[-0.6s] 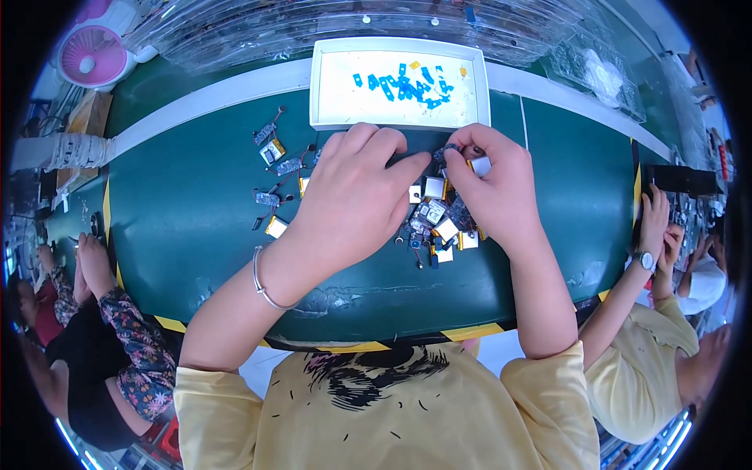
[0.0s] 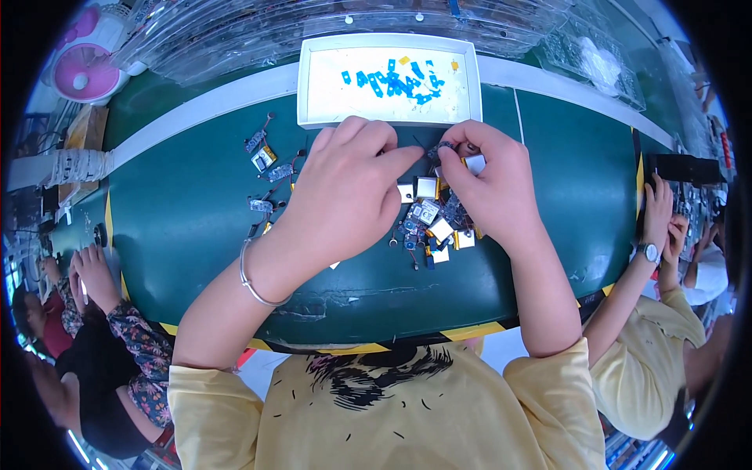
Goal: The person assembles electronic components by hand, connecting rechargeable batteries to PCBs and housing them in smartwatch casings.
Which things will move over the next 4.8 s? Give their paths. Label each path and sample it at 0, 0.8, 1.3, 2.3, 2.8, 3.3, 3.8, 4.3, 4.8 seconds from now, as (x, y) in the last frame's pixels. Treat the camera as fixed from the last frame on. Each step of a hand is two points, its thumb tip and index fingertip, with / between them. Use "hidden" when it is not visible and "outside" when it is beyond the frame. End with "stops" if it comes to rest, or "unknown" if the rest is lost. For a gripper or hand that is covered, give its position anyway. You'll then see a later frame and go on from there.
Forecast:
small circuit board with attached battery: (449, 149) (436, 165) (416, 205) (419, 198) (446, 200) (450, 195) (401, 207) (467, 186) (466, 206)
round black smartwatch casing: hidden hidden (238, 208) (238, 208) (238, 208) (238, 208) (238, 208) (236, 205) (266, 186)
left hand: (380, 179)/(408, 157) (373, 176)/(380, 148) (389, 216)/(404, 196) (416, 231)/(416, 237) (432, 211)/(427, 225) (435, 208)/(432, 216) (387, 195)/(397, 172) (241, 212)/(229, 182) (268, 176)/(265, 163)
right hand: (448, 153)/(452, 148) (438, 175)/(435, 164) (436, 208)/(431, 187) (430, 218)/(424, 209) (450, 193)/(446, 187) (452, 201)/(455, 202) (413, 209)/(415, 172) (454, 178)/(444, 175) (446, 202)/(452, 191)

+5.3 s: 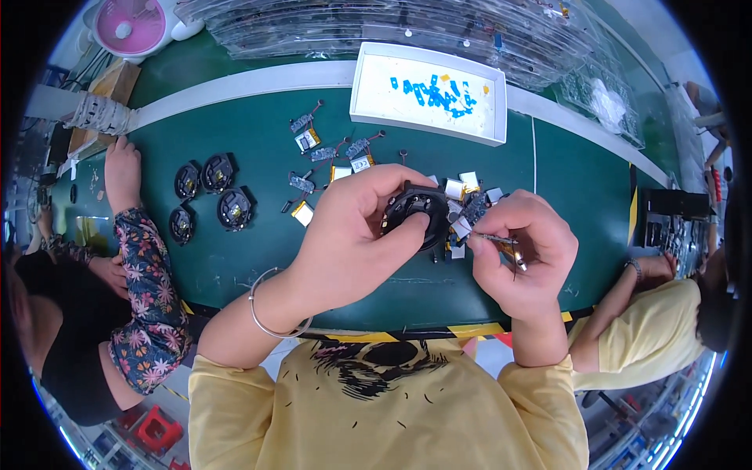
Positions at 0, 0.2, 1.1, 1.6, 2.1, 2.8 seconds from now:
small circuit board with attached battery: (504, 246) (494, 250) (477, 252) (472, 239) (465, 221) (471, 236)
round black smartwatch casing: (416, 217) (418, 220) (424, 228) (409, 217) (414, 232) (425, 247)
left hand: (418, 221)/(431, 189) (412, 225)/(434, 196) (418, 235)/(439, 211) (428, 219)/(429, 210) (420, 228)/(428, 217) (412, 255)/(433, 235)
right hand: (471, 239)/(483, 231) (469, 242)/(479, 238) (454, 233)/(468, 230) (447, 231)/(455, 224) (449, 230)/(453, 214) (461, 222)/(461, 216)

